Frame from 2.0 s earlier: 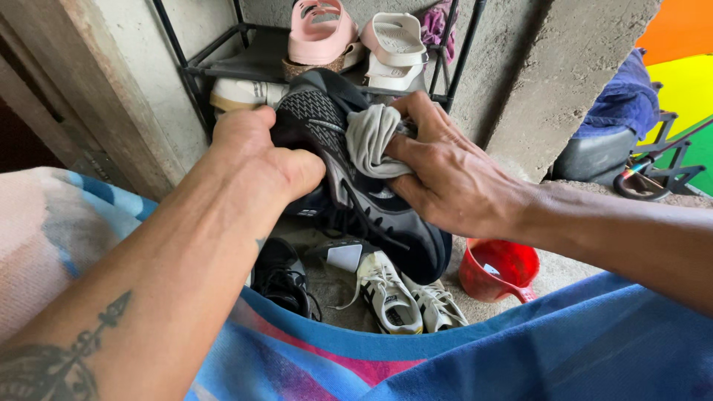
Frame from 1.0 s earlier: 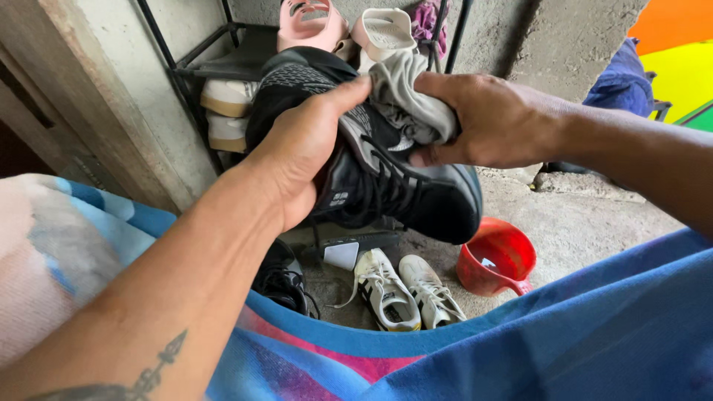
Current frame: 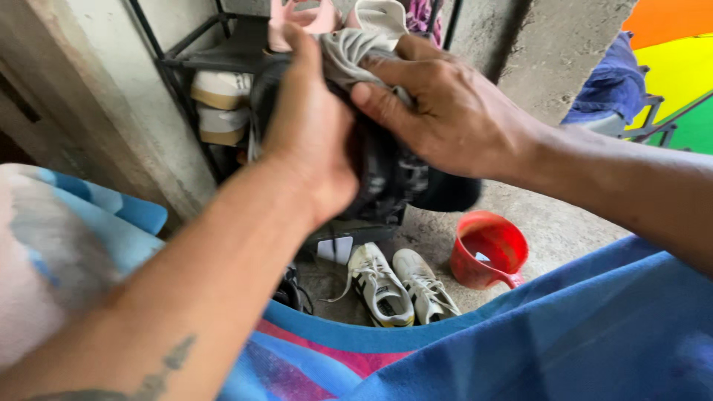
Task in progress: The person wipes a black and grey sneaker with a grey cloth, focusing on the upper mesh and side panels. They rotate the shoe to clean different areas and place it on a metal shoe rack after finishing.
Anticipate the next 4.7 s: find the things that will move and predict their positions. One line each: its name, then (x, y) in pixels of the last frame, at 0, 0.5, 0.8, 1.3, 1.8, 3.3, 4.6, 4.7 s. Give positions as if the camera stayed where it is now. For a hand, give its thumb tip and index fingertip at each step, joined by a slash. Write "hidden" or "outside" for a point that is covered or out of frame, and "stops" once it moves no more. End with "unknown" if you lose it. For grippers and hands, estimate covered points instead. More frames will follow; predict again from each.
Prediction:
black and grey sneaker: (379, 162) (383, 186) (337, 155) (335, 120) (331, 72) outside outside outside
grey cloth: (359, 61) (372, 103) (351, 110) (408, 140) (391, 209) outside (442, 74) (439, 86)
left hand: (294, 24)/(407, 53) (298, 45)/(392, 81) (232, 14)/(363, 56) (259, 72)/(284, 67) outside outside outside outside
right hand: (362, 95)/(365, 78) (356, 125)/(377, 121) (363, 144)/(365, 137) (381, 122)/(409, 130) (365, 143)/(378, 175) outside (449, 4)/(430, 40) (446, 18)/(435, 53)

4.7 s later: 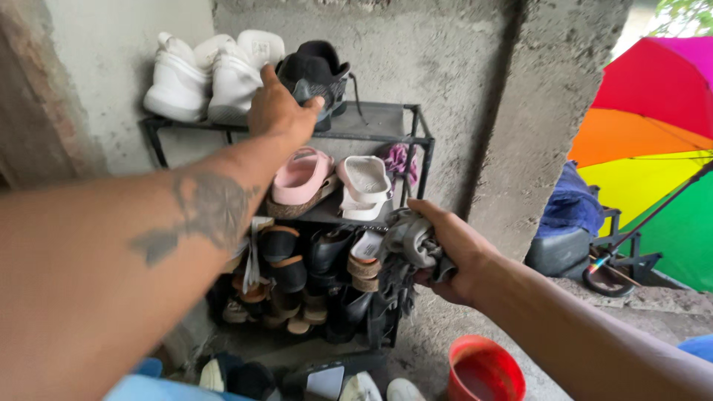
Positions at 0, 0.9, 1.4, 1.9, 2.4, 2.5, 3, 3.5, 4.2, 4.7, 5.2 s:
black and grey sneaker: (313, 82) (324, 116) (324, 116) (324, 116) (324, 116) (324, 116) (324, 116) (324, 116) hidden hidden hidden
black and grey sneaker: (250, 380) (266, 365) (270, 372) (260, 372) (283, 302) (289, 293) (379, 345) (408, 381) outside (381, 389) outside
grey cloth: (408, 247) (336, 336) (328, 350) (347, 347) (385, 304) (391, 295) (411, 260) (455, 212) (441, 259) (461, 243) (431, 268)
left hand: (316, 102)/(269, 70) (288, 375)/(282, 377) (296, 394)/(296, 396) (251, 356)/(261, 364) (238, 288)/(252, 292) (241, 267)/(247, 271) (316, 211)/(341, 216) (376, 251)/(381, 243) (355, 259)/(360, 250) (383, 293)/(383, 295) (357, 253)/(370, 257)
right hand: (409, 200)/(403, 224) (338, 297)/(333, 313) (328, 308)/(322, 323) (342, 313)/(338, 329) (376, 277)/(370, 293) (380, 264)/(372, 278) (387, 257)/(401, 258) (433, 177)/(452, 194) (422, 227)/(445, 249) (440, 202)/(465, 220) (416, 252)/(428, 247)

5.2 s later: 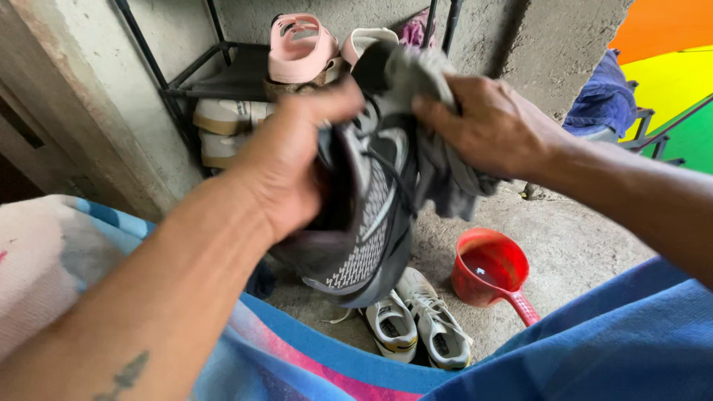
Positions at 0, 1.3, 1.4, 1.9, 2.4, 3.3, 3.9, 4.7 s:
black and grey sneaker: (365, 189) (355, 182) (351, 186) (328, 169) (334, 185) (352, 206) (345, 210) (353, 222)
grey cloth: (440, 134) (425, 161) (414, 149) (421, 179) (407, 207) (434, 148) (425, 162) (444, 158)
left hand: (354, 91)/(370, 101) (364, 123)/(378, 125) (373, 156)/(378, 153) (320, 84)/(343, 82) (321, 84)/(343, 88) (348, 133)/(354, 140) (331, 133)/(340, 144) (340, 146)/(352, 152)
right hand: (424, 111)/(437, 113) (405, 148)/(406, 138) (406, 142)/(407, 135) (416, 159)/(420, 153) (405, 181)/(404, 171) (424, 148)/(420, 133) (416, 159)/(415, 155) (437, 144)/(438, 139)

